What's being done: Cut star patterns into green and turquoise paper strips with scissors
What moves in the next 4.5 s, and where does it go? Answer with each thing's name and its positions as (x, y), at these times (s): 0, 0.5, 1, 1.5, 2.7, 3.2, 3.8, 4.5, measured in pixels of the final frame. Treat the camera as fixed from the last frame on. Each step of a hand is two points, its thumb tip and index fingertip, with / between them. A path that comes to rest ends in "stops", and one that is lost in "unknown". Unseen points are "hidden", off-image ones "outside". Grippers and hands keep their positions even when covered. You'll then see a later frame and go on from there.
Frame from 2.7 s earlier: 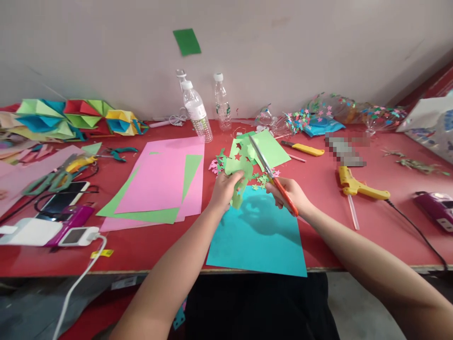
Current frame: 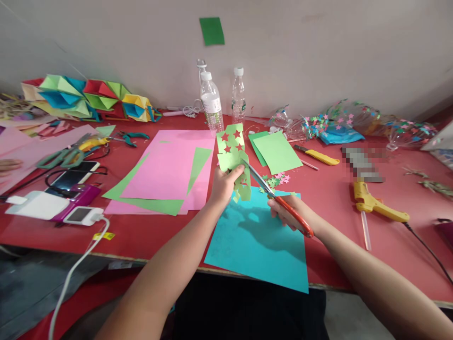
light green paper strip with star cutouts: (234, 160) (234, 159) (234, 159) (235, 158) (252, 164) stops
left hand: (245, 165)/(242, 166) (245, 164)/(243, 165) (246, 165)/(243, 163) (240, 160)/(240, 162) (253, 166)/(249, 170) (255, 167)/(249, 171) (256, 167)/(251, 172) (252, 167)/(247, 168)

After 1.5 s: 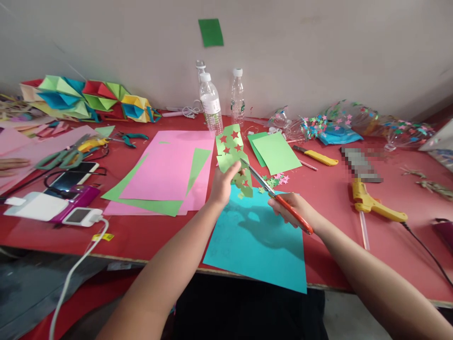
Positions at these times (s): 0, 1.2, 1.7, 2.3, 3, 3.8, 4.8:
light green paper strip with star cutouts: (234, 159) (250, 165) (251, 166) (253, 166) (250, 166) (238, 158) (239, 152)
left hand: (239, 161)/(239, 162) (252, 167)/(247, 171) (253, 168)/(248, 172) (255, 168)/(250, 173) (251, 168)/(246, 169) (244, 162)/(240, 161) (242, 163)/(240, 169)
right hand: (262, 203)/(278, 215) (263, 205)/(270, 219) (264, 205)/(269, 217) (263, 203)/(269, 217) (264, 202)/(276, 215) stops

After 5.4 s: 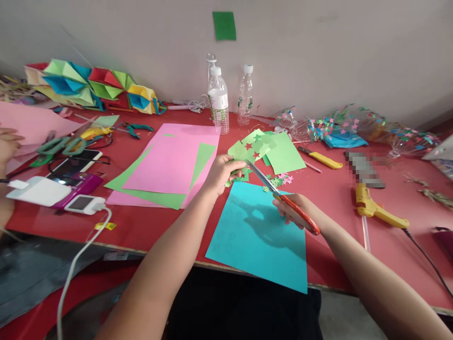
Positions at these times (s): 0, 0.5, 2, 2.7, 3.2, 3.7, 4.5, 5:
light green paper strip with star cutouts: (247, 152) (247, 153) (246, 152) (248, 151) (258, 146) (255, 158) (245, 152) (246, 150)
left hand: (247, 163)/(242, 168) (246, 164)/(240, 168) (256, 159)/(251, 176) (258, 161)/(252, 174) (244, 151)/(247, 158) (270, 180)/(256, 181) (252, 156)/(247, 164) (250, 156)/(245, 166)
right hand: (268, 205)/(283, 215) (267, 205)/(283, 215) (266, 197)/(276, 218) (266, 197)/(278, 216) (282, 188)/(281, 212) (276, 191)/(280, 214) (266, 201)/(279, 214) (266, 204)/(279, 216)

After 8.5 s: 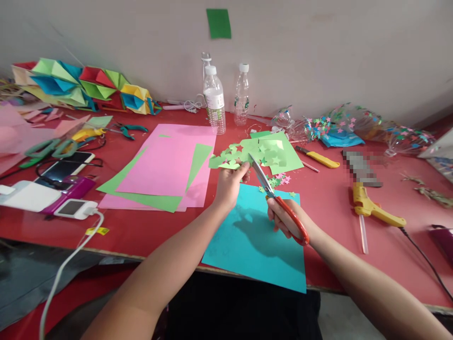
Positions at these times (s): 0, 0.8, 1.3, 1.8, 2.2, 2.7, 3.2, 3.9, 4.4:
light green paper strip with star cutouts: (246, 154) (246, 153) (244, 148) (245, 148) (245, 147) (251, 147) stops
left hand: (251, 162)/(246, 172) (242, 159)/(238, 168) (243, 157)/(241, 163) (243, 159)/(241, 168) stops

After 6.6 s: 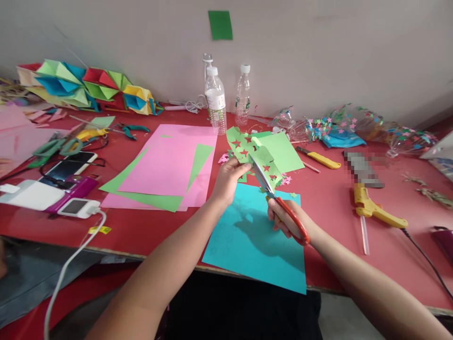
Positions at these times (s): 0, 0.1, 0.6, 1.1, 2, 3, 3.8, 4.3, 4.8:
light green paper strip with star cutouts: (253, 158) (253, 158) (254, 148) (256, 153) (260, 157) (261, 170) (261, 170) (263, 154) (263, 150)
left hand: (252, 164)/(252, 161) (251, 164)/(252, 160) (242, 160)/(241, 163) (242, 158)/(241, 161) (245, 158)/(243, 162) (244, 159)/(242, 165) (244, 161)/(242, 166) (245, 162)/(243, 164) (248, 163)/(246, 165)

